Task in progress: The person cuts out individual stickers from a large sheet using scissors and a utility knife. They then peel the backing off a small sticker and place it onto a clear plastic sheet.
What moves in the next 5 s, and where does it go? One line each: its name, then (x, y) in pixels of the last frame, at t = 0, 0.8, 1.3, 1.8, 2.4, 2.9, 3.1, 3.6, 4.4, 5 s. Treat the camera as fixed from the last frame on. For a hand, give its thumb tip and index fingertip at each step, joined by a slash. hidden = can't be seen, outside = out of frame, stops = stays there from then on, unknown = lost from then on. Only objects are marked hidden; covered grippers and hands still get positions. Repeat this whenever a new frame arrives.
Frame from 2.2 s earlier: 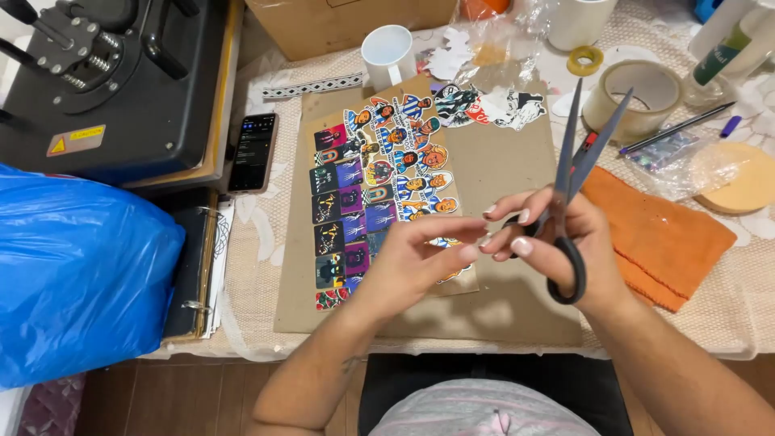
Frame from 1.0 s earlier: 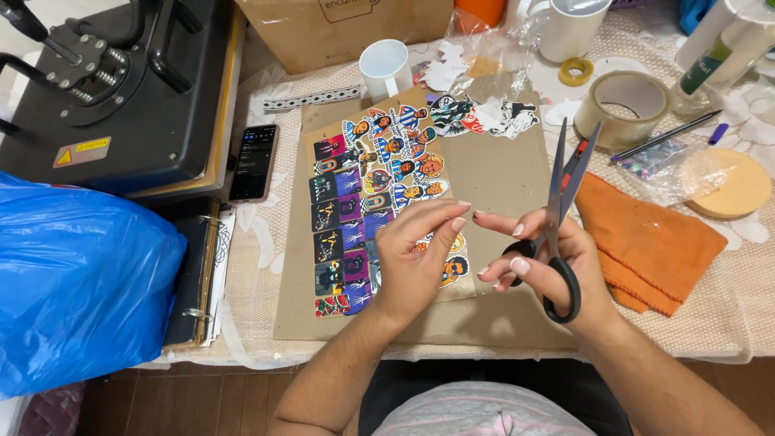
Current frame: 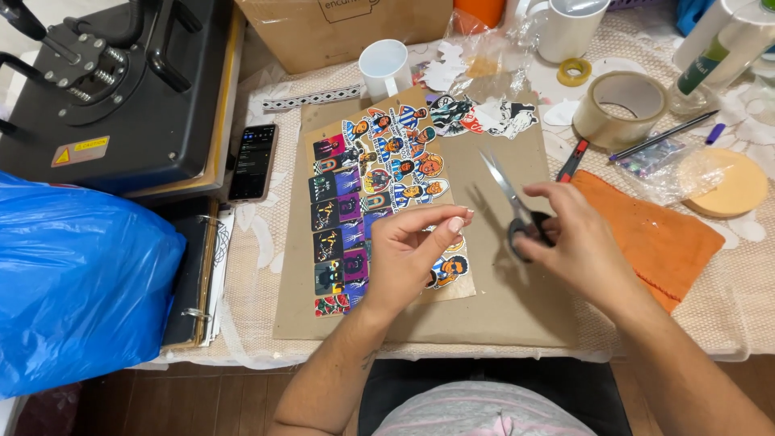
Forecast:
brown sheet of colorful stickers: (377, 200) (377, 200) (377, 200) (377, 200) (377, 200) (377, 200) (377, 200) (382, 202) (370, 192) (378, 140)
left hand: (460, 223)/(466, 209) (456, 231)/(467, 217) (438, 238)/(470, 222) (445, 275)/(483, 257) (277, 235)/(282, 237) (281, 199)/(286, 190) (286, 193)/(287, 186) (290, 188)/(294, 184) (330, 223)/(318, 209) (321, 176)/(317, 155)
right hand: (518, 245)/(529, 193) (481, 232)/(466, 224) (464, 235)/(465, 229) (487, 260)/(484, 265) (596, 408)/(601, 407) (530, 292)/(522, 301) (478, 171)/(481, 189) (438, 143)/(433, 145) (517, 136)/(510, 165) (545, 283)/(530, 283)

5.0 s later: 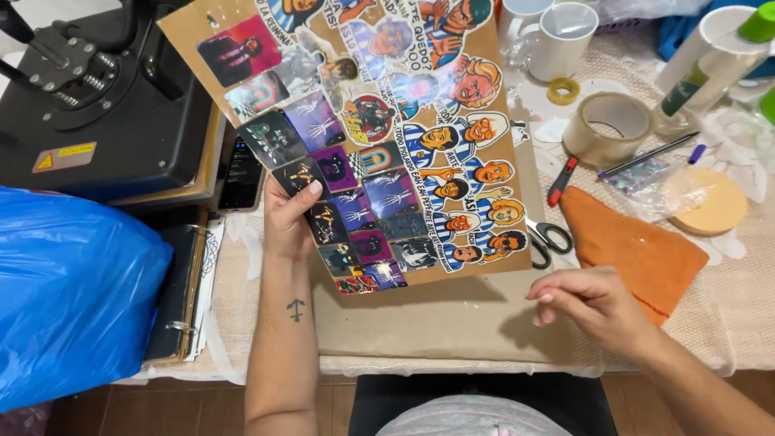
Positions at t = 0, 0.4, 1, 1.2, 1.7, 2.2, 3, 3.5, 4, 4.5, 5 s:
black-handled scissors: (536, 230) (536, 230) (525, 215) (528, 204) (506, 192) (491, 220) (486, 241) (485, 239) (504, 198) (505, 190) (505, 190)
brown sheet of colorful stickers: (375, 151) (362, 156) (353, 157) (351, 155) (356, 206) (368, 227) stops
left hand: (319, 186)/(315, 165) (306, 188)/(295, 158) (299, 187)/(287, 154) (298, 187)/(286, 156) (319, 227)/(305, 209) (446, 236)/(448, 233) (448, 240)/(458, 229) (446, 242)/(455, 235) (441, 243)/(441, 233) (440, 240)/(447, 231) (441, 238)/(439, 235)
right hand: (541, 297)/(527, 296) (534, 275)/(530, 276) (546, 243)/(536, 216) (542, 238)/(531, 203) (488, 217)/(493, 205) (482, 240)/(485, 232) (479, 263)/(482, 251) (480, 263)/(484, 251) (518, 233)/(514, 189) (463, 262)/(457, 252) (467, 246)/(461, 233)

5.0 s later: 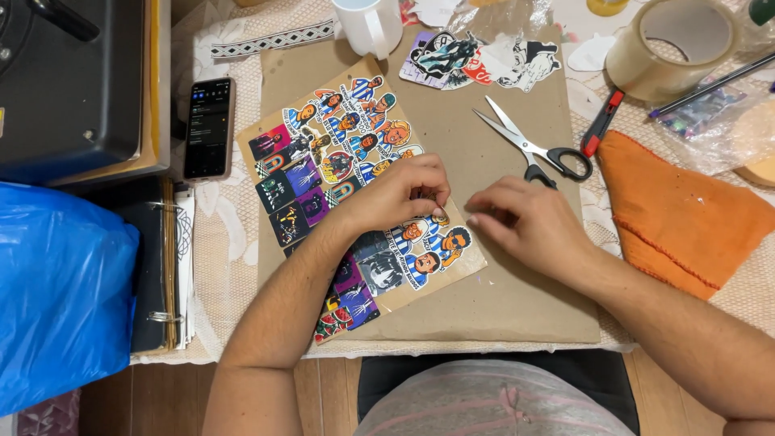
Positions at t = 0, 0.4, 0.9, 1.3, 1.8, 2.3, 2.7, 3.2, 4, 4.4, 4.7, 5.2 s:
red and black utility knife: (602, 122) (606, 111) (565, 152) (521, 196) (487, 224) (479, 223) (479, 226) (474, 229) (477, 237) (480, 240) (483, 242) (486, 249)
left hand: (444, 208)/(442, 206) (441, 207)/(459, 186) (434, 208)/(436, 207) (435, 205)/(438, 206) stops
right hand: (476, 218)/(469, 202) (577, 126)/(625, 102) (573, 128)/(621, 97) (513, 196)/(518, 186) (479, 221)/(479, 204) (474, 222)/(470, 210) (474, 226)/(468, 214) (471, 228)/(466, 220) (476, 236)/(469, 228) (476, 241)/(468, 231) (478, 245)/(471, 235) (481, 249)/(476, 241)

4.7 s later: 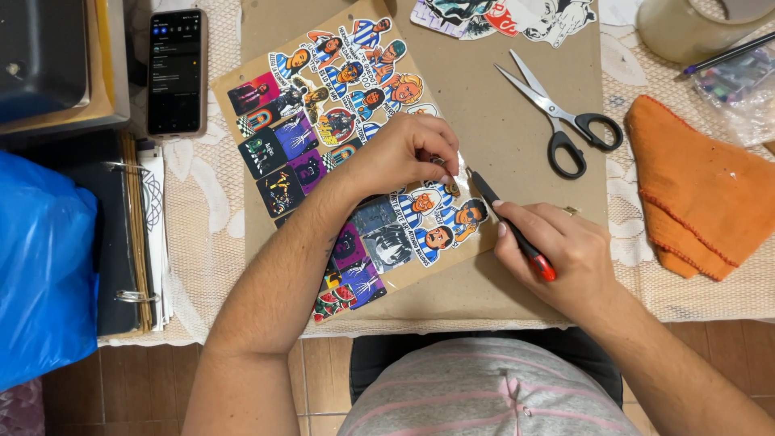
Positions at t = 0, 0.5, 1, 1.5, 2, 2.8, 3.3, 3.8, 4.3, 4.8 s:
brown sheet of colorful stickers: (351, 155) (351, 155) (351, 155) (351, 155) (351, 155) (351, 155) (378, 154) (359, 145) (365, 138) (363, 137)
red and black utility knife: (510, 223) (513, 230) (517, 236) (522, 244) (529, 252) (529, 136) stops
left hand: (453, 181)/(459, 176) (453, 182)/(457, 175) (452, 182)/(458, 175) (453, 181)/(459, 176) (452, 180)/(460, 175) (466, 185)/(477, 177) (329, 267)/(313, 282) (396, 225)/(378, 192) (400, 227)/(382, 198) (396, 229)/(382, 201)
right hand: (501, 225)/(493, 214) (505, 230)/(499, 220) (509, 234)/(501, 225) (512, 240)/(506, 232) (521, 250)/(513, 241) (483, 219)/(488, 174) (480, 206)/(474, 182) (478, 168)/(461, 163) (470, 174)/(461, 179) (504, 149)/(488, 144)

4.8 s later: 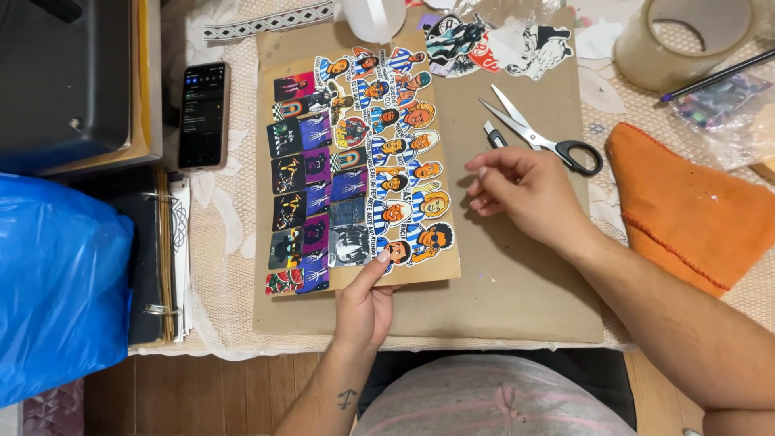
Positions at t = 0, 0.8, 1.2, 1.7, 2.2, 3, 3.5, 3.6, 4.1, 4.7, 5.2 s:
black-handled scissors: (533, 138) (533, 138) (533, 138) (533, 138) (533, 138) (533, 138) (533, 138) (533, 138) (533, 138) (533, 138) (550, 124)
brown sheet of colorful stickers: (361, 167) (336, 189) (357, 193) (371, 186) (347, 173) (292, 180) (213, 177) (221, 178) (350, 162) (315, 123) (368, 72)
left hand: (385, 251)/(374, 225) (260, 326)/(319, 245) (184, 287)/(286, 241) (330, 236)/(318, 215) (298, 238)/(292, 217) (280, 178)/(268, 107) (182, 131)/(263, 85) (193, 130)/(268, 87) (330, 147)/(324, 100) (298, 133)/(269, 88) (303, 128)/(264, 89)
right hand: (481, 177)/(469, 172) (437, 204)/(431, 186) (414, 204)/(421, 198) (509, 185)/(500, 174) (549, 168)/(537, 174) (513, 323)/(489, 317) (513, 317)/(496, 332) (512, 304)/(495, 308) (451, 370)/(436, 366) (561, 216)/(544, 215) (555, 175)/(545, 148)

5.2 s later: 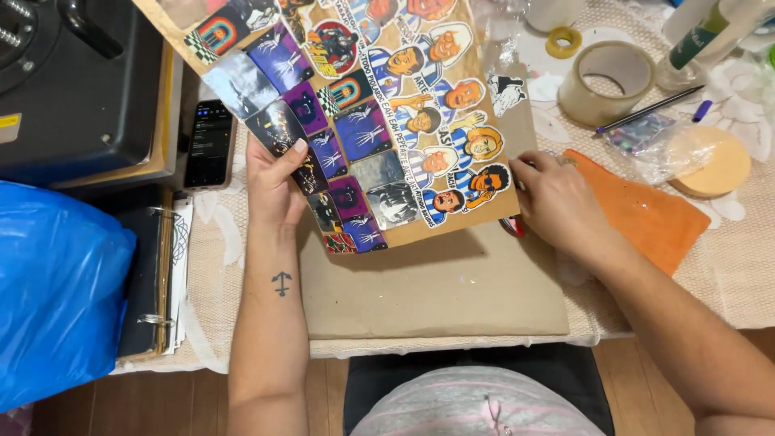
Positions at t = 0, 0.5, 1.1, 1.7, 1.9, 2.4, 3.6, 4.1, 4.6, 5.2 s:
black-handled scissors: (510, 148) (525, 131) (562, 125) (599, 118) (570, 135) (541, 212) (541, 223) (535, 191) stops
brown sheet of colorful stickers: (361, 103) (376, 112) (376, 109) (387, 111) (359, 102) (360, 116) (370, 119) (361, 114) (368, 115) (369, 114)
left hand: (308, 140)/(277, 108) (325, 144)/(302, 125) (324, 138)/(303, 113) (357, 154)/(343, 132) (333, 150)/(315, 120) (330, 168)/(316, 135) (338, 162)/(328, 140) (334, 161)/(321, 139) (338, 165)/(328, 147) (340, 163)/(331, 148)
right hand: (519, 189)/(510, 167) (513, 159)/(510, 131) (535, 149)/(535, 142) (550, 151)/(566, 141) (534, 154)/(550, 146) (495, 239)/(516, 223) (495, 234)/(524, 233) (488, 213)/(512, 211) stops

